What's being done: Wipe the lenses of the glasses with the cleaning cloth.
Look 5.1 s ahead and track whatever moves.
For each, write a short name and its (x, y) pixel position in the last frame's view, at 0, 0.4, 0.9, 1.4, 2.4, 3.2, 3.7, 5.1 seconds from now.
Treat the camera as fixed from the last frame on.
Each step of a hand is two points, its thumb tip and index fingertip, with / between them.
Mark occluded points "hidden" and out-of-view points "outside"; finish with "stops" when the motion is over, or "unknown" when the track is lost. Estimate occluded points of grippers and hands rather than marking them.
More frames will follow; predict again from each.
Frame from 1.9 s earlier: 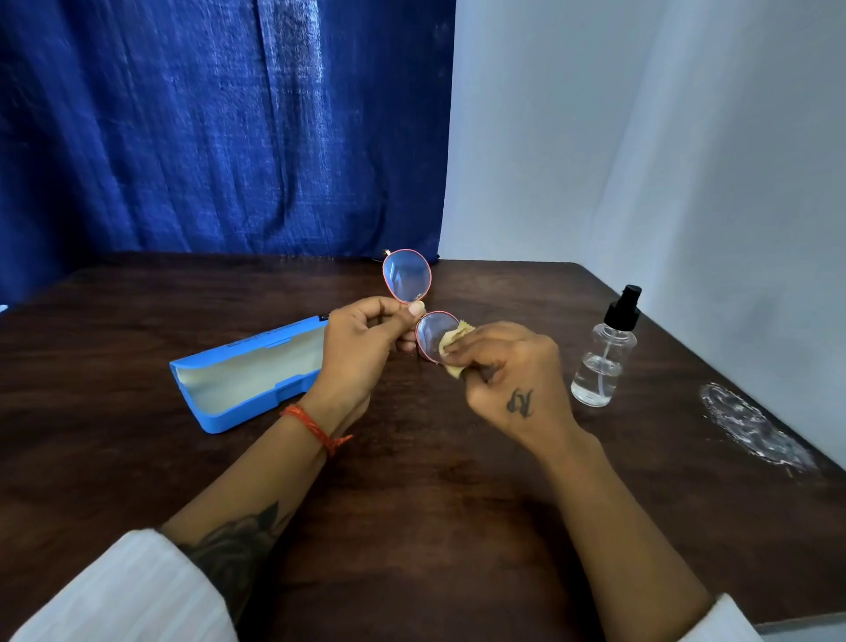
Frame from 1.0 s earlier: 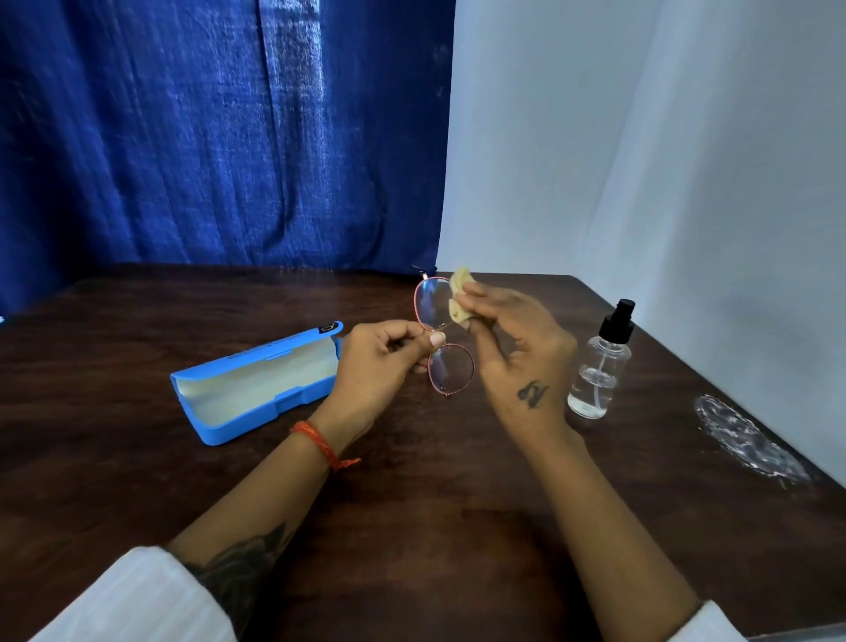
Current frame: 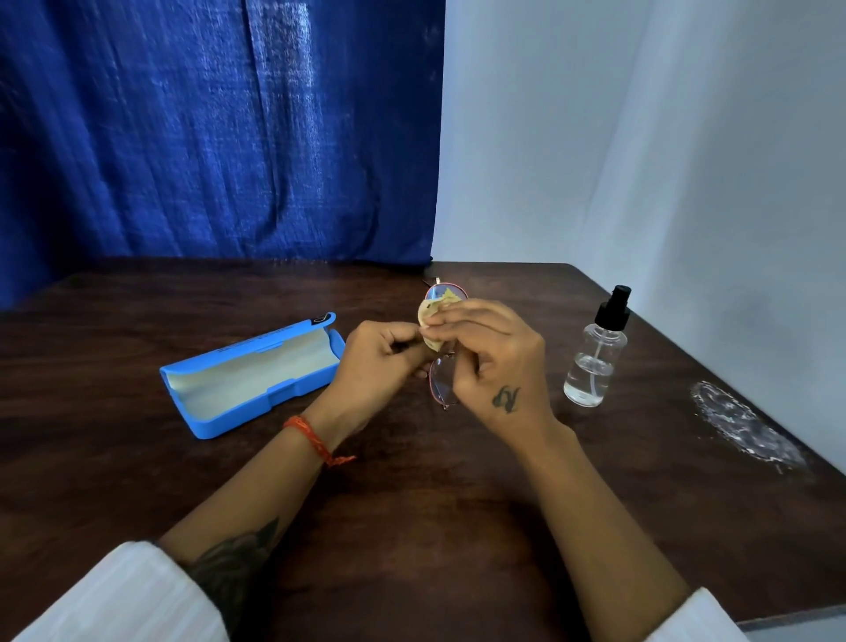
pink-rimmed glasses: (443, 345) (442, 352) (452, 354) (440, 330) (414, 293) (413, 292) (411, 291) (412, 348)
yellow cleaning cloth: (436, 319) (436, 297) (455, 278) (455, 309) (454, 341) (461, 355) (453, 358) (462, 264)
left hand: (440, 343)/(451, 343) (443, 343)/(449, 351) (448, 351)/(452, 358) (436, 328)/(444, 330) (409, 296)/(414, 292) (408, 296)/(417, 298) (403, 296)/(415, 299) (408, 357)/(407, 358)
right hand: (469, 334)/(431, 321) (464, 328)/(428, 300) (480, 289)/(463, 261) (465, 318)/(466, 292) (452, 342)/(457, 326) (463, 353)/(460, 342) (462, 369)/(466, 360) (474, 272)/(465, 234)

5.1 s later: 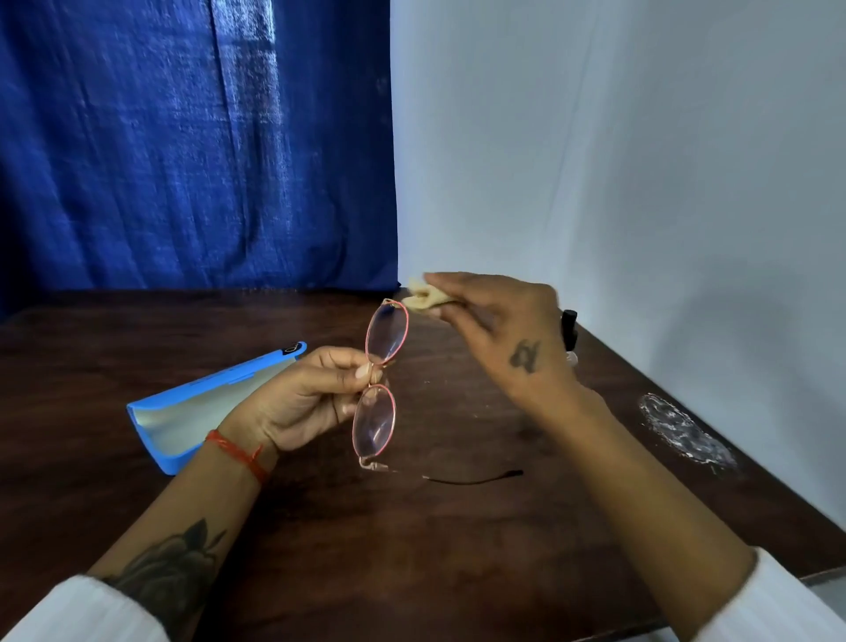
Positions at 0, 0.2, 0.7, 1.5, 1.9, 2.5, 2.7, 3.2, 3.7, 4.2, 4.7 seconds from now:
pink-rimmed glasses: (381, 376) (379, 380) (387, 379) (390, 338) (390, 339) (404, 356) (414, 366) (417, 377) (422, 403) (430, 392) (436, 411)
yellow cleaning cloth: (426, 297) (395, 309) (446, 342) (462, 414) (420, 476) stops
left hand: (377, 385)/(376, 386) (374, 384)/(372, 394) (383, 382)/(387, 389) (378, 342)/(394, 342) (382, 345)/(392, 341) (385, 333)/(400, 344) (356, 310)/(380, 325) (366, 340)/(385, 329) (386, 391)/(392, 389) (388, 404)/(393, 399) (380, 449)/(390, 435)
right hand: (436, 305)/(427, 270) (403, 318)/(388, 283) (440, 348)/(435, 340) (446, 428)/(451, 405) (401, 494)/(399, 469) (442, 377)/(458, 366) (463, 364)/(477, 357) (464, 371)/(458, 358) (465, 381)/(451, 372) (468, 402)/(462, 394) (485, 444)/(478, 438)

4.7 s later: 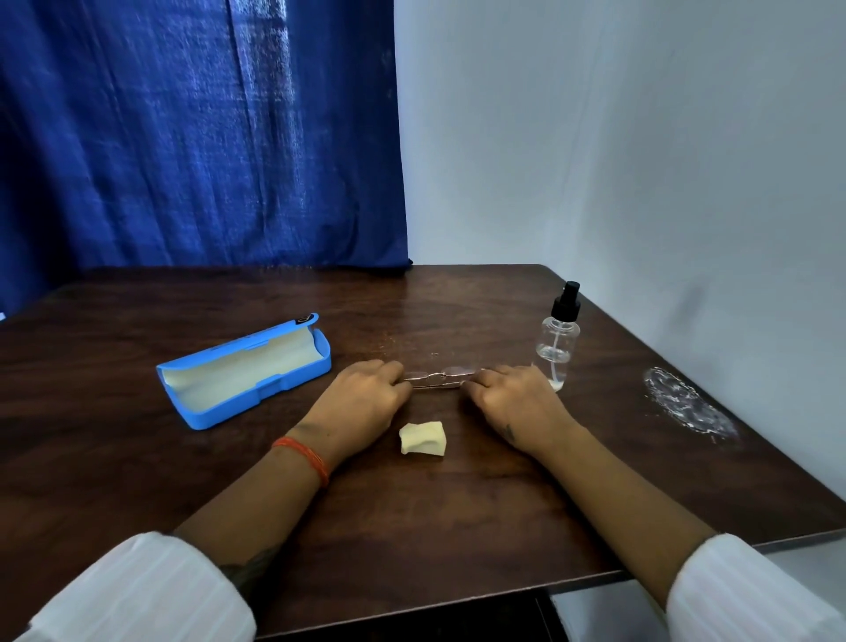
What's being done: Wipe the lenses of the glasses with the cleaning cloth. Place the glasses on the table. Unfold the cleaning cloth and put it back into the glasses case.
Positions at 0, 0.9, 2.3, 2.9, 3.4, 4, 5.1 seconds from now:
yellow cleaning cloth: (423, 438) (414, 450) (401, 419) (350, 426) (257, 378) (235, 371) (222, 375)
left hand: (386, 413)/(396, 400) (419, 464)/(415, 411) (385, 419)/(377, 404) (312, 434)/(313, 422) (203, 369)/(206, 362) (193, 377)/(188, 377) (204, 364)/(203, 336)
right hand: (488, 411)/(480, 404) (419, 447)/(406, 417) (425, 411)/(425, 401) (415, 402)/(412, 395) (341, 356)/(345, 345) (309, 346)/(311, 341) (256, 393)/(255, 372)

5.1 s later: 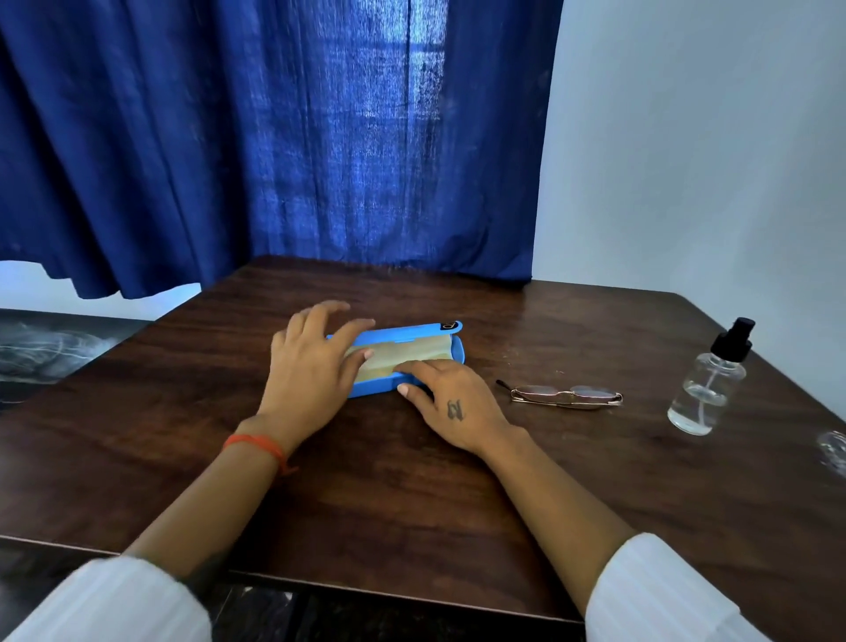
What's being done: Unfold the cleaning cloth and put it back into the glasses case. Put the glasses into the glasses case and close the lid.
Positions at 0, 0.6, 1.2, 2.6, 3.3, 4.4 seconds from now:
pink-rimmed glasses: (563, 396) (563, 396) (563, 396) (414, 353) (408, 367) hidden
left hand: (365, 349)/(366, 324) (356, 305)/(343, 320) (375, 315)/(369, 314) (378, 317)/(381, 319) (380, 322)/(381, 323) (397, 386)/(397, 346)
right hand: (400, 381)/(398, 362) (396, 410)/(394, 357) (583, 423)/(572, 408) (448, 360)/(440, 357) (441, 367)/(431, 357) (426, 368)/(429, 333)

